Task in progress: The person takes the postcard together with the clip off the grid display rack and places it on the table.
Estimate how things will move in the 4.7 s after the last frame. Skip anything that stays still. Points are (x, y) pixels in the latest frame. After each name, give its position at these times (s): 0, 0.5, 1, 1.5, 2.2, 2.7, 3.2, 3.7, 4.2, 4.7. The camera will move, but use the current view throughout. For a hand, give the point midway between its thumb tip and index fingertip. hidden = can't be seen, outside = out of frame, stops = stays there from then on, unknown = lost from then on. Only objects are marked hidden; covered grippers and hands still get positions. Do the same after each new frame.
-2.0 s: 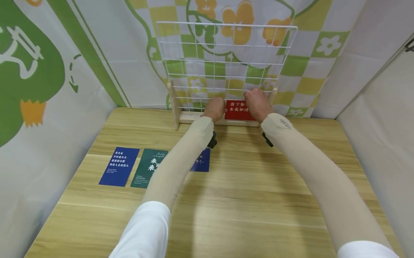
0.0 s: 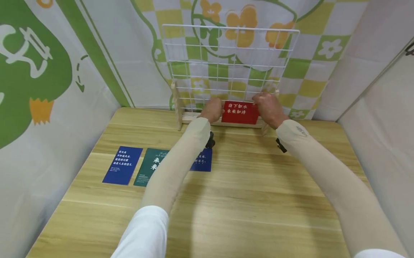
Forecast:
red postcard with white text: (240, 113) (236, 113) (227, 114) (218, 120) (207, 128) (198, 141) (192, 156) (190, 167) (189, 176) (189, 183)
small dark clip: hidden hidden hidden hidden (292, 112) (296, 120) (301, 130) (303, 137) (302, 140) (303, 141)
left hand: (218, 113) (210, 113) (201, 114) (191, 120) (180, 129) (172, 140) (165, 154) (162, 166) (162, 174) (163, 180)
right hand: (251, 101) (255, 100) (265, 100) (274, 102) (286, 111) (289, 118) (294, 126) (295, 133) (295, 136) (295, 138)

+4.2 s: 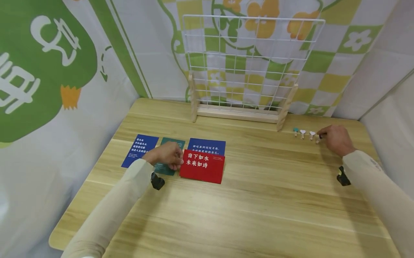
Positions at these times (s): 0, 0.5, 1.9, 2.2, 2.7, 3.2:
red postcard with white text: (202, 167) (202, 174) (199, 179) stops
left hand: (177, 163) (177, 169) (174, 175) stops

